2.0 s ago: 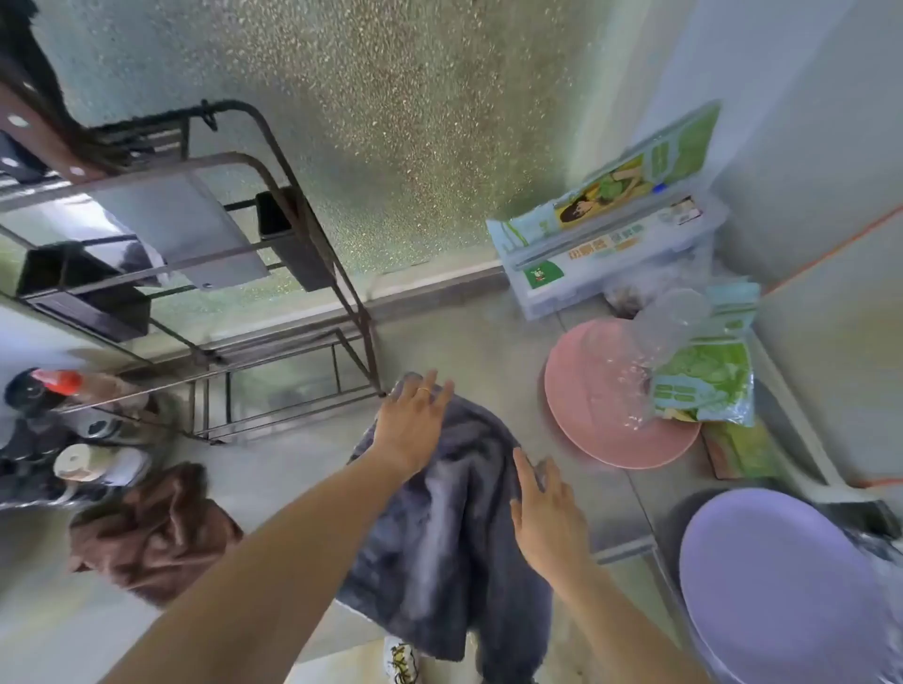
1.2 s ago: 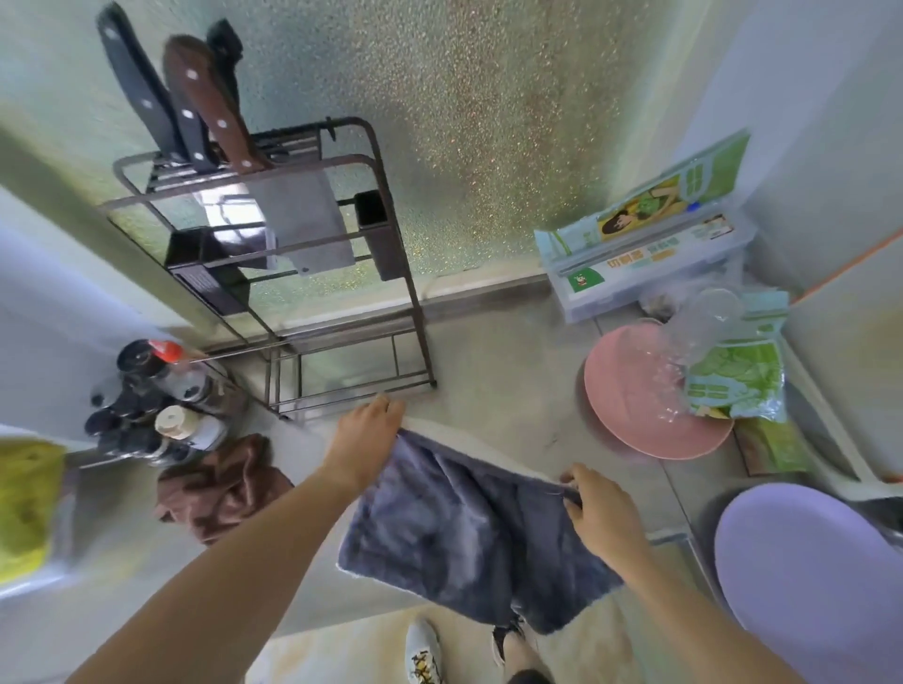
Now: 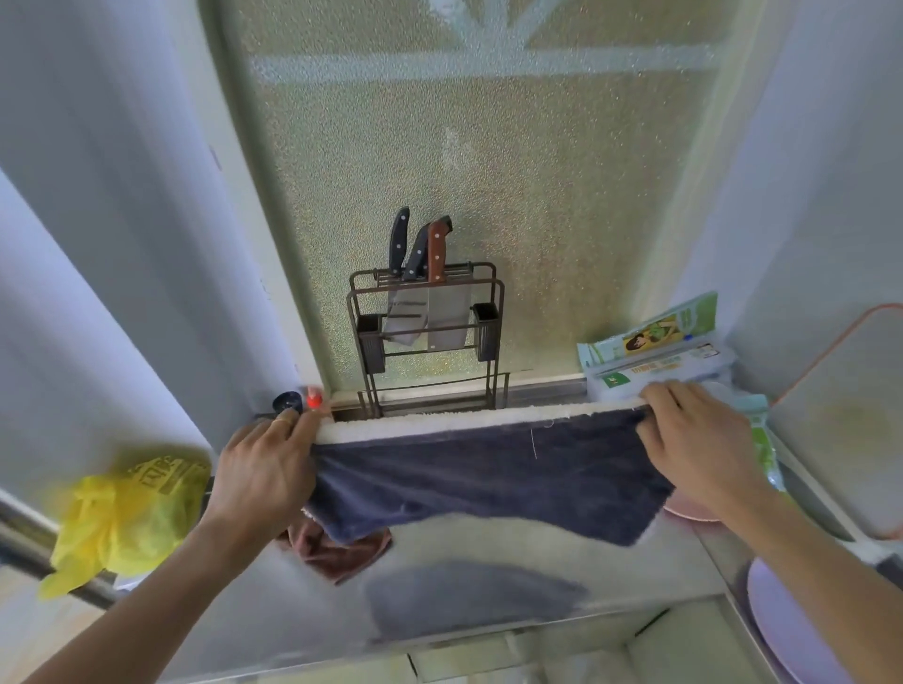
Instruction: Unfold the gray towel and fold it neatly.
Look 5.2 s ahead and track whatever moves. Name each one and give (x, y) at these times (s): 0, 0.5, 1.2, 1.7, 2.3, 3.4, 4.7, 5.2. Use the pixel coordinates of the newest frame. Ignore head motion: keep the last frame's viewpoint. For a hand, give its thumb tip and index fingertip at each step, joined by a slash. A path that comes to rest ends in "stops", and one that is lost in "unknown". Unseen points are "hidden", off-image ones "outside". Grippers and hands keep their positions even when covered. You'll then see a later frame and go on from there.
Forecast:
gray towel with white reverse side: (487, 468) (506, 519) (503, 530) (503, 530) (510, 541) (509, 510) (510, 502) (511, 512)
left hand: (295, 455)/(303, 446) (371, 475)/(376, 464) (456, 516)/(449, 484) (432, 651)/(423, 603) (389, 631)/(389, 618) (395, 487)/(390, 480) (510, 523)/(505, 487) (537, 512)/(532, 481)
right hand: (657, 416)/(661, 414) (580, 433)/(581, 426) (532, 507)/(535, 473) (614, 634)/(605, 569) (668, 592)/(672, 585) (613, 478)/(600, 459) (534, 488)/(548, 461) (612, 505)/(631, 514)

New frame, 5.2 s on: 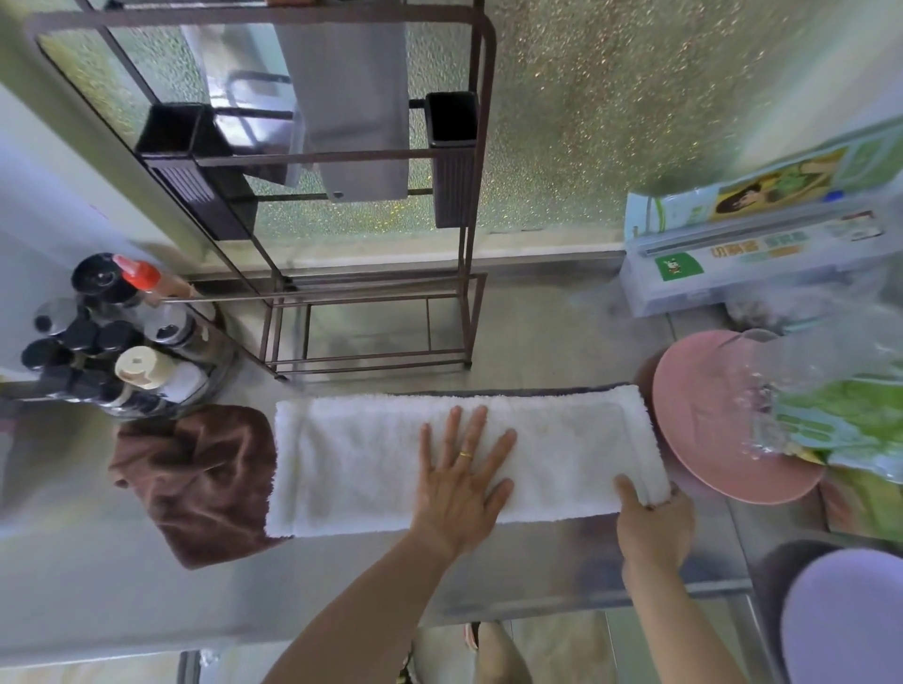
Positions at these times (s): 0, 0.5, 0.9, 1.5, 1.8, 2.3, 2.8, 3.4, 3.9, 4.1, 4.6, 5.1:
gray towel with white reverse side: (470, 461) (380, 456) (364, 467) (366, 468) (419, 474) (419, 472) (426, 474) (361, 464) (358, 467) (361, 473) (361, 473) (384, 486)
left hand: (506, 478)/(507, 429) (292, 454)/(334, 448) (298, 484)/(286, 440) (287, 454)/(270, 417) (335, 456)/(320, 415) (404, 471)/(402, 425) (431, 484)/(429, 434) (314, 477)/(309, 436) (320, 444)/(332, 407) (328, 445)/(329, 401) (335, 441)/(331, 396) (369, 484)/(359, 495)
right hand: (621, 475)/(646, 484) (378, 472)/(389, 450) (335, 513)/(334, 488) (428, 438)/(468, 417) (490, 444)/(519, 423) (435, 468)/(453, 416) (489, 460)/(515, 439) (328, 478)/(353, 433) (330, 495)/(322, 473) (336, 485)/(360, 430) (356, 455)/(401, 405) (351, 423)/(390, 413)

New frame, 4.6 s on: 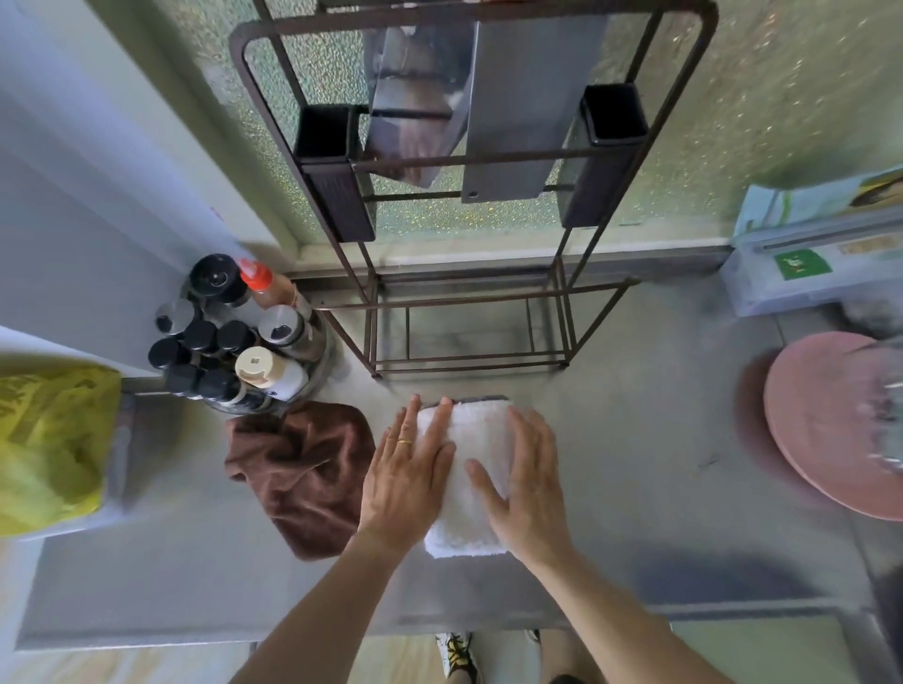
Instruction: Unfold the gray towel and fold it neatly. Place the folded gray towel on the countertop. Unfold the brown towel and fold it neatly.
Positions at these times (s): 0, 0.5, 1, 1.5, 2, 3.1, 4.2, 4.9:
gray towel with white reverse side: (470, 477) (494, 489) (663, 466) (680, 343) (639, 290) (644, 303) stops
brown towel: (305, 475) (305, 475) (305, 475) (305, 475) (305, 475) (305, 475) (281, 479) (563, 578)
left hand: (449, 444)/(441, 399) (490, 489)/(470, 497) (679, 447)/(646, 429) (599, 345)/(624, 359) (668, 311)/(673, 303) (631, 384)/(636, 348) (275, 537)/(276, 520) (546, 645)/(515, 614)
right hand: (473, 459)/(512, 409) (471, 428)/(494, 415) (675, 404)/(658, 408) (726, 298)/(705, 296) (664, 267)/(657, 282) (665, 350)/(684, 310) (335, 507)/(320, 498) (697, 578)/(716, 560)

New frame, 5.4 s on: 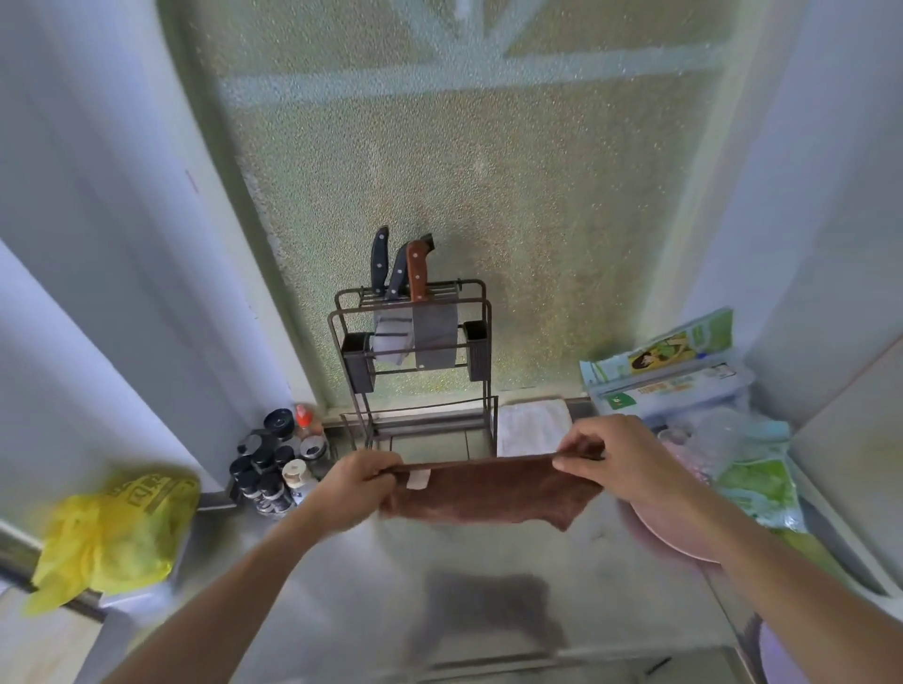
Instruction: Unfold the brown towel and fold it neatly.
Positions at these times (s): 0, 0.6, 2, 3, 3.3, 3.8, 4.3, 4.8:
brown towel: (490, 491) (465, 540) (455, 548) (484, 572) (481, 563) (479, 527) stops
left hand: (384, 485)/(394, 495) (383, 492)/(396, 493) (385, 583)/(388, 582) (479, 564)/(490, 547) (494, 661)/(475, 624) (453, 525)/(446, 532) (446, 499)/(436, 507) (481, 560)/(477, 527)
right hand: (554, 468)/(559, 461) (523, 468)/(519, 468) (515, 561)/(520, 553) (519, 644)/(519, 638) (511, 611)/(510, 597) (504, 511)/(507, 518) (504, 496)/(513, 503) (502, 541)/(515, 528)

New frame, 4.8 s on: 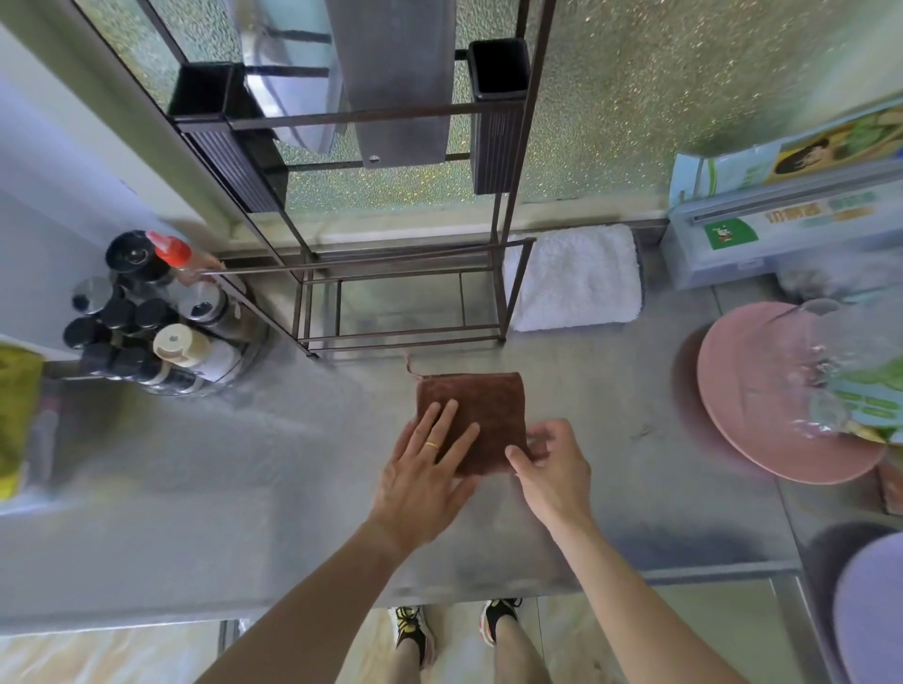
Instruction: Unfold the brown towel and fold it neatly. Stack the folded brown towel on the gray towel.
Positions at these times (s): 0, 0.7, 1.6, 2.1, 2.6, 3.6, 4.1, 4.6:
brown towel: (471, 420) (477, 426) (471, 421) (471, 421) (477, 422) (589, 256) (579, 266) (579, 266)
left hand: (476, 474)/(472, 425) (457, 452)/(454, 437) (460, 430)/(459, 392) (446, 417)/(429, 376) (442, 423)/(424, 422) (550, 274)/(558, 242) (572, 264)/(556, 236) (571, 267)/(553, 235)
right hand: (508, 450)/(529, 434) (525, 444)/(528, 433) (487, 429)/(494, 388) (488, 425)/(509, 385) (517, 410)/(524, 433) (623, 254)/(638, 250) (597, 262)/(590, 238) (587, 269)/(583, 246)

